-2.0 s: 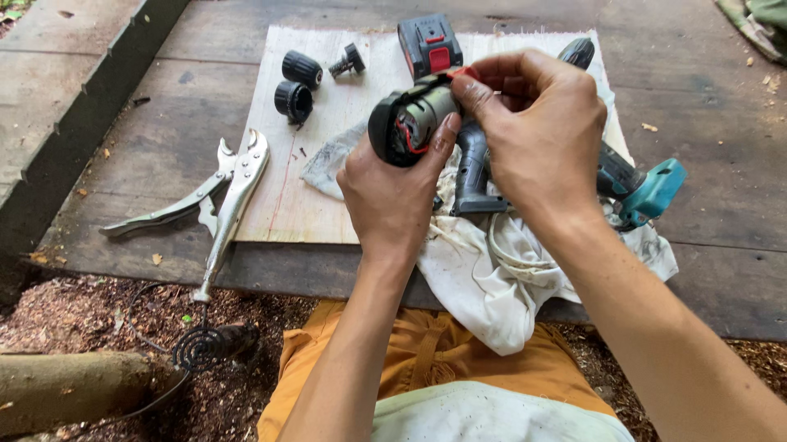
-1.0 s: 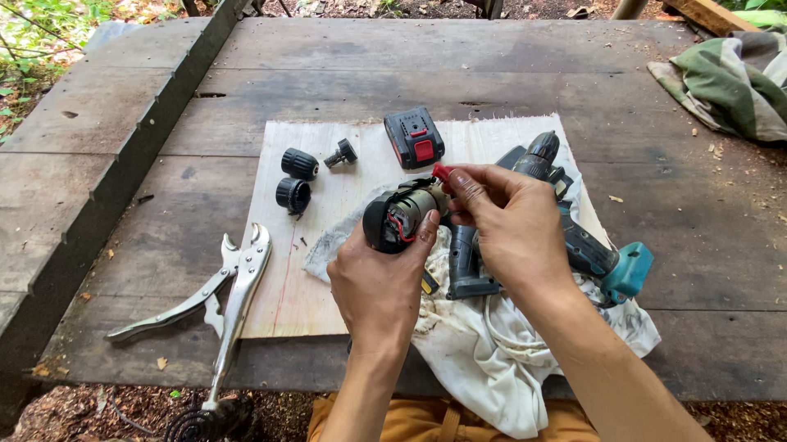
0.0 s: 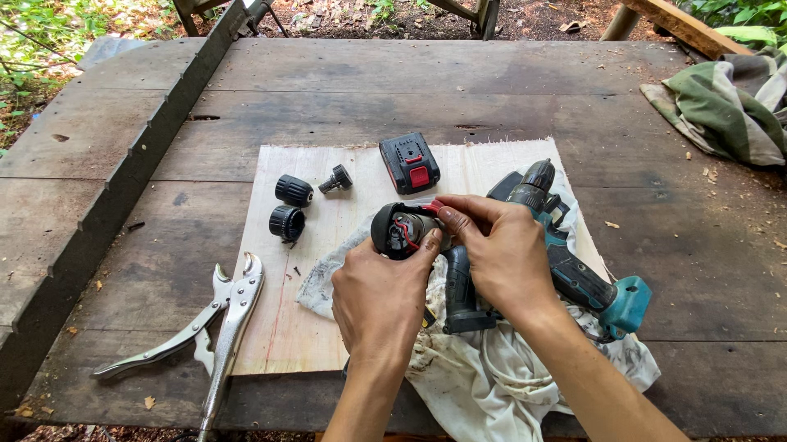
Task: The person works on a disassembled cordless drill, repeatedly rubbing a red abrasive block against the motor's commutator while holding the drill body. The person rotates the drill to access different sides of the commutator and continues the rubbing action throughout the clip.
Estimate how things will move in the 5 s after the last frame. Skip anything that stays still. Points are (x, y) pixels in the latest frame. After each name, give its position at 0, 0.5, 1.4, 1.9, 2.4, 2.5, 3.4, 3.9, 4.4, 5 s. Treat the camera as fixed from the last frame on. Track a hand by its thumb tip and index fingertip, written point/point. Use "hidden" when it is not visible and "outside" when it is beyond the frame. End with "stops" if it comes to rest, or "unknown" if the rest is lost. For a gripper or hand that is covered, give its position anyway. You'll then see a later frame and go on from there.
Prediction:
opened black drill body with exposed motor: (407, 233) (405, 240) (405, 245) (403, 250) (405, 256) (406, 254) (421, 248) (423, 248) (422, 254) (413, 249)
small red block: (434, 206) (429, 213) (427, 214) (422, 217) (425, 220) (426, 219) (439, 218) (443, 219) (440, 222) (425, 199)
left hand: (439, 236)/(419, 253) (439, 232)/(409, 249) (435, 240)/(410, 242) (433, 245)/(411, 244) (436, 253)/(402, 226) (439, 252)/(411, 238) (448, 236)/(434, 266) (452, 241)/(439, 271) (444, 242)/(438, 274) (425, 216)/(424, 241)
right hand: (444, 213)/(441, 201) (436, 215)/(437, 201) (433, 223)/(436, 210) (428, 223)/(427, 210) (431, 228)/(431, 213) (428, 226)/(429, 209) (454, 222)/(440, 200) (459, 234)/(453, 213) (452, 233)/(465, 223) (436, 202)/(445, 195)

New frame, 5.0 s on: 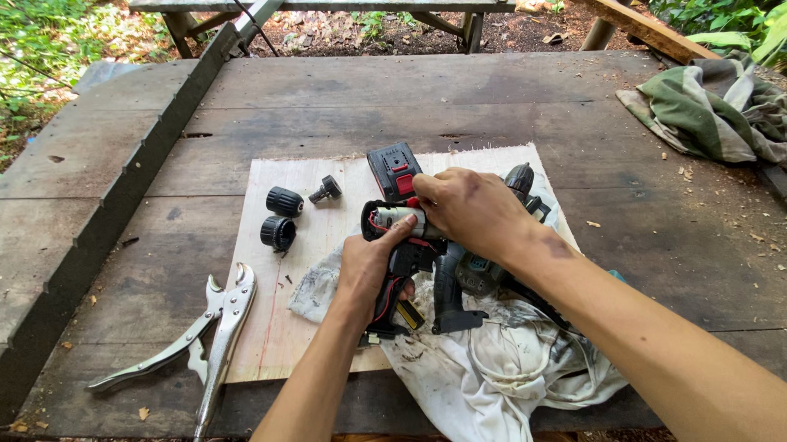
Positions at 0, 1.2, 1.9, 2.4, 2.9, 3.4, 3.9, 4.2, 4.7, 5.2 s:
right hand: (424, 204)/(432, 197) (434, 203)/(446, 202) (429, 197)/(435, 197) (433, 206)/(433, 199) (431, 195)/(418, 195) (426, 193)/(416, 195) (426, 202)/(422, 198) (428, 195)/(415, 192) (421, 198)/(412, 200) (418, 200)/(411, 199)

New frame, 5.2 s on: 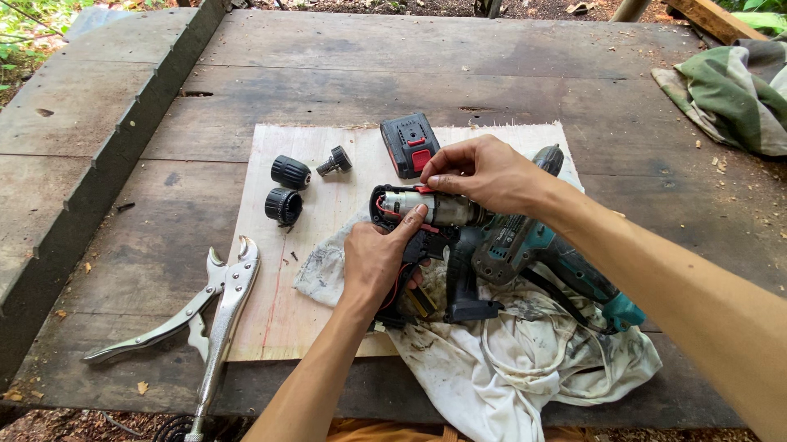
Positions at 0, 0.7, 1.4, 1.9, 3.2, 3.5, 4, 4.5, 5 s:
opened black drill body with exposed motor: (416, 235) (416, 233) (409, 221) (411, 215) (414, 218) (414, 224) (415, 238) stops
small red block: (423, 188) (433, 183) (422, 168) (425, 162) (435, 169) (435, 179) (430, 194) (423, 197) (419, 197)
left hand: (425, 206)/(424, 236) (426, 207)/(422, 237) (413, 180)/(414, 222) (419, 174)/(411, 216) (424, 180)/(411, 221) (427, 185)/(414, 228) (423, 201)/(411, 241) (419, 203)/(408, 241) (415, 202)/(408, 243)
right hand: (429, 183)/(421, 181) (433, 178)/(432, 181) (432, 174)/(424, 166) (441, 165)/(427, 157) (448, 169)/(436, 165) (445, 181)/(435, 173) (441, 195)/(434, 187) (434, 199)/(424, 189) (428, 199)/(422, 188)

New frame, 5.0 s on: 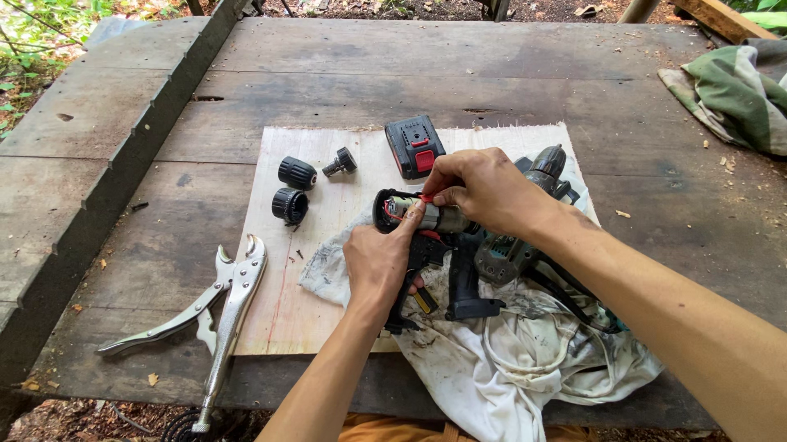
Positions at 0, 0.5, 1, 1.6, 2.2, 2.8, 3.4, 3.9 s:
right hand: (435, 200)/(429, 189) (440, 202)/(435, 198) (434, 200)/(429, 187) (435, 196)/(429, 190) (439, 186)/(423, 182) (444, 189)/(430, 182) (447, 189)/(439, 182) (452, 190)/(436, 183)

